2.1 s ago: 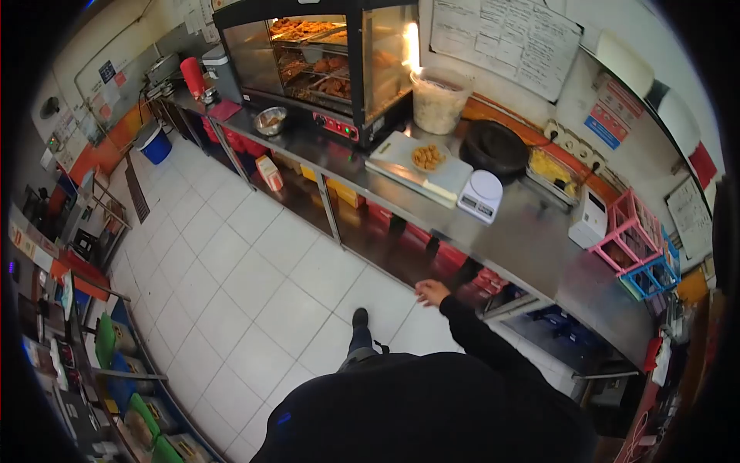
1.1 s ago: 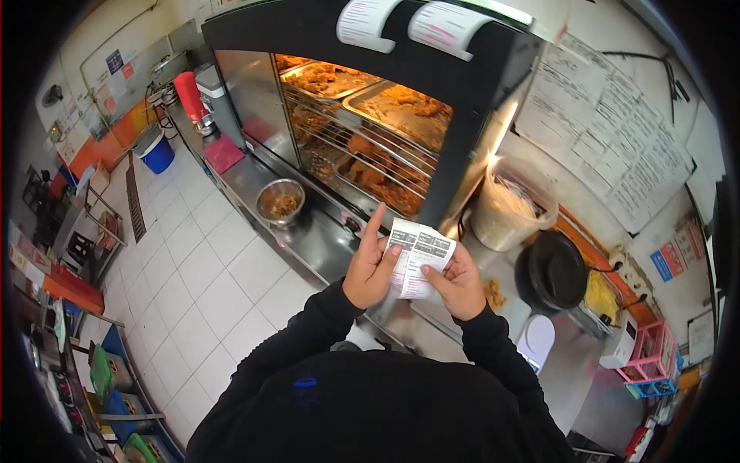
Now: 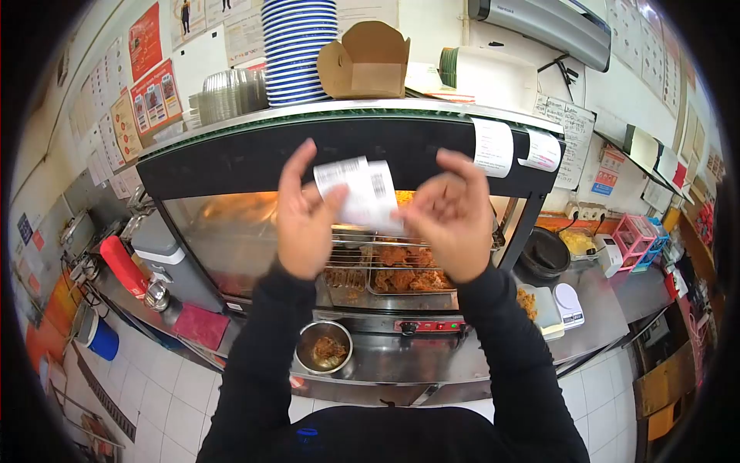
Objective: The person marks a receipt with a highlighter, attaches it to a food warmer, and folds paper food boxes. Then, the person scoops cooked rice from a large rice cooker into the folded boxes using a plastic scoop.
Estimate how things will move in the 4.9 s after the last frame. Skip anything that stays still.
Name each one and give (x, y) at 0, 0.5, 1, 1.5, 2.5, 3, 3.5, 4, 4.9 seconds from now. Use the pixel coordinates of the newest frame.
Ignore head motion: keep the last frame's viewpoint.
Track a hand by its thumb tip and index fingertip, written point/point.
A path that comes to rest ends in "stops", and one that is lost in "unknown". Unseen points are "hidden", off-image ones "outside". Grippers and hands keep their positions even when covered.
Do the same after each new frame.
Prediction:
white paper receipt: (341, 189) (317, 138) (306, 135) (336, 131) (393, 134) stops
long curled white paper receipt: (379, 199) (392, 135) (378, 141) (389, 140) (438, 142) stops
stack of red paper food boxes: (124, 266) (124, 266) (124, 266) (124, 266) (124, 266) (124, 266) (124, 266) (120, 264) (124, 337)
left hand: (345, 189)/(312, 149) (307, 126)/(285, 95) (296, 129)/(295, 108) (347, 141)/(333, 114) (332, 253)/(316, 175) (69, 372)/(52, 337) (82, 317)/(78, 302) (113, 305)/(107, 296) (112, 340)/(95, 311)
right hand: (401, 215)/(429, 159) (399, 130)/(410, 98) (374, 129)/(401, 114) (396, 123)/(418, 114) (416, 179)/(414, 147) (156, 334)/(152, 325) (99, 266)/(98, 256) (103, 254)/(105, 240) (69, 322)/(74, 322)

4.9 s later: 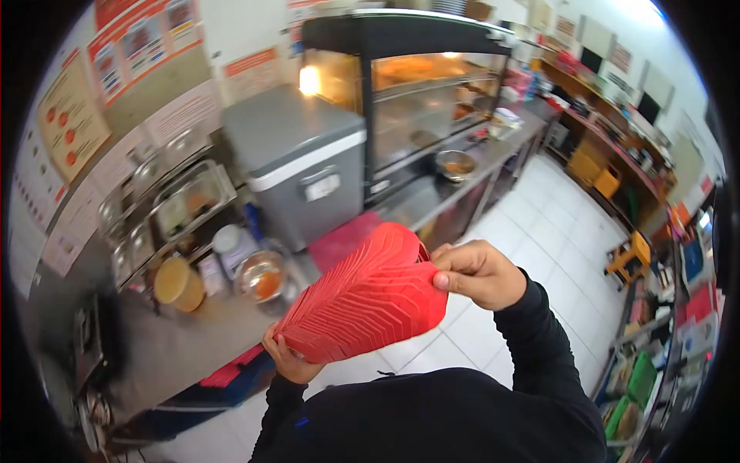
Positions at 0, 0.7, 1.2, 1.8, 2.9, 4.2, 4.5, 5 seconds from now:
stack of red paper food boxes: (364, 295) (501, 268) (534, 202) (546, 149) (546, 122) (536, 132) (536, 127) (527, 131)
left hand: (330, 352)/(279, 336) (475, 241)/(479, 265) (531, 176)/(533, 199) (547, 122)/(554, 132) (554, 102)/(555, 104) (548, 100)/(542, 101) (547, 97)/(539, 102) (541, 96)/(532, 101)
right hand: (435, 280)/(421, 282) (577, 211)/(570, 217) (578, 153)/(578, 159) (572, 114)/(573, 117) (563, 95)/(565, 100) (555, 100)/(555, 101) (555, 95)/(555, 97) (548, 80)/(546, 83)

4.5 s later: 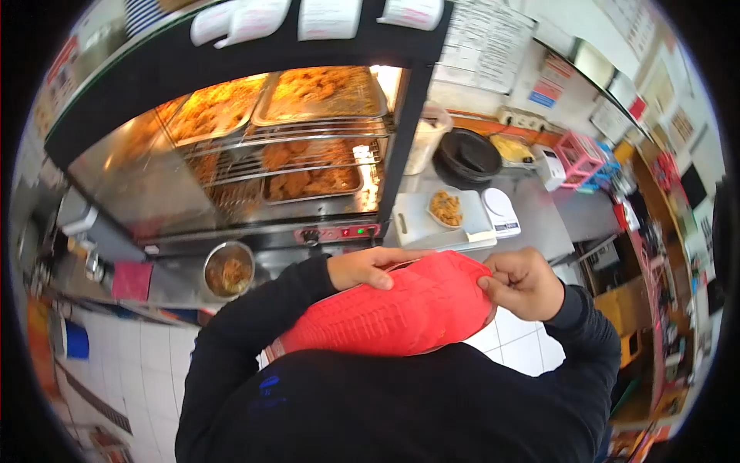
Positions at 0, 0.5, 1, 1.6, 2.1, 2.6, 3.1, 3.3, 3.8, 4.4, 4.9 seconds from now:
stack of red paper food boxes: (391, 310) (372, 300) (356, 298) (408, 292) (489, 264) (527, 262) (491, 293) (467, 320) (399, 369) (614, 109) (618, 77)
single red paper food box: hidden (477, 248) (432, 252) (427, 259) (442, 249) (458, 243) (460, 252) stops
left hand: (393, 288)/(434, 261) (369, 269)/(412, 246) (338, 273)/(380, 242) (402, 267)/(434, 246) (492, 242)/(495, 224) (538, 243)/(518, 218) (475, 247)/(471, 259) (454, 284)/(445, 292) (312, 415)/(340, 415) (631, 156)/(595, 100) (608, 64)/(592, 50)
right hand: (484, 284)/(484, 290) (544, 201)/(533, 207) (448, 255)/(446, 250) (453, 263)/(446, 253) (473, 261)/(466, 255) (519, 239)/(512, 225) (539, 301)/(538, 286) (518, 324)/(518, 312) (458, 328)/(443, 324) (630, 156)/(630, 144) (615, 92)/(617, 90)

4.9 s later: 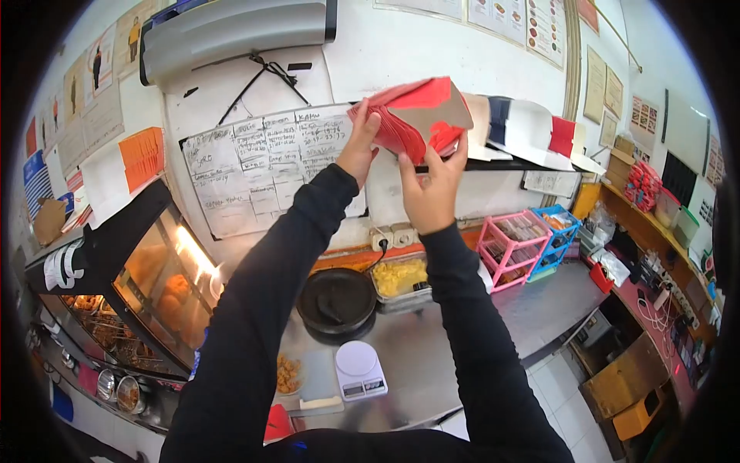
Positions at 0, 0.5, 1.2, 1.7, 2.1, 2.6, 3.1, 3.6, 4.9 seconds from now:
stack of red paper food boxes: (414, 118) (419, 125) (295, 142) stops
single red paper food box: (277, 424) (275, 421) (271, 418) outside outside outside (156, 460) outside outside
left hand: (369, 112)/(368, 104) (363, 139)/(376, 131) unknown
right hand: (401, 158)/(414, 150) (425, 236)/(433, 203) (256, 443)/(250, 429) outside outside (125, 448)/(131, 450) (137, 442)/(140, 443) (139, 455)/(144, 454) (122, 445)/(132, 455)

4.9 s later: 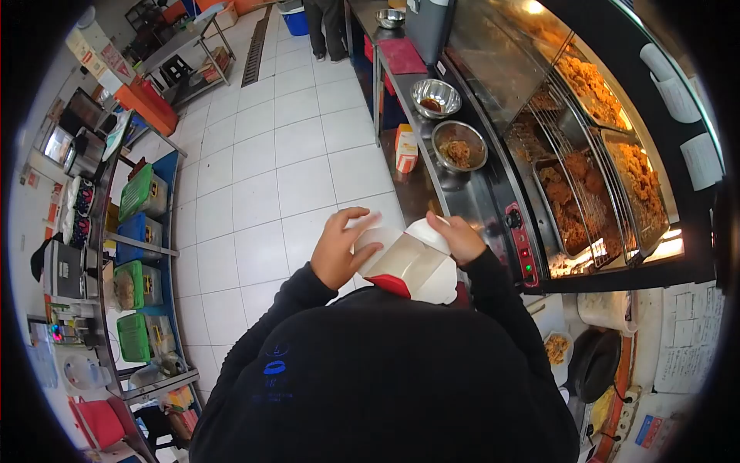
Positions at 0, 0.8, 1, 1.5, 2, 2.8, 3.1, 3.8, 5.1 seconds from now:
single red paper food box: (407, 262) (401, 241) (391, 233) (233, 181) (223, 164) (397, 177) (434, 172) (193, 181) (96, 168)
left hand: (375, 248)/(378, 227) (364, 264)/(358, 268) (354, 257)/(347, 259) (256, 238)/(221, 211) (222, 184)/(190, 164) (362, 203)/(379, 145) (377, 193)/(401, 144) (197, 207)/(174, 177) (61, 169)/(70, 157)
right hand: (428, 218)/(417, 231) (424, 223)/(404, 225) (420, 219)/(398, 223) (277, 182)/(261, 187) (261, 157)/(246, 161) (395, 205)/(397, 201) (428, 209)/(433, 207) (222, 169)/(224, 166) (95, 166)/(92, 166)

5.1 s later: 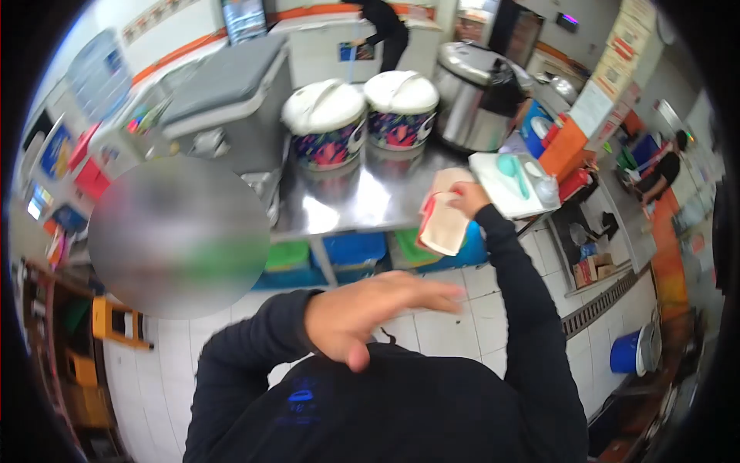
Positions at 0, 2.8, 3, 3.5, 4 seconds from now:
single red paper food box: (445, 213) (456, 102) stops
teal plastic rice scoop: (510, 169) (493, 28) (483, 42) (481, 61) (489, 42)
large rice cooker lid: (481, 65) (487, 28) (490, 27) stops
left hand: (342, 371)/(454, 290) (502, 2)/outside (500, 39)/(493, 36) (501, 51)/(495, 48) (505, 54)/(500, 50)
right hand: (449, 205)/(450, 191) (479, 78)/(480, 78) (477, 87)/(477, 87) (481, 107)/(490, 109) (484, 85)/(481, 84)

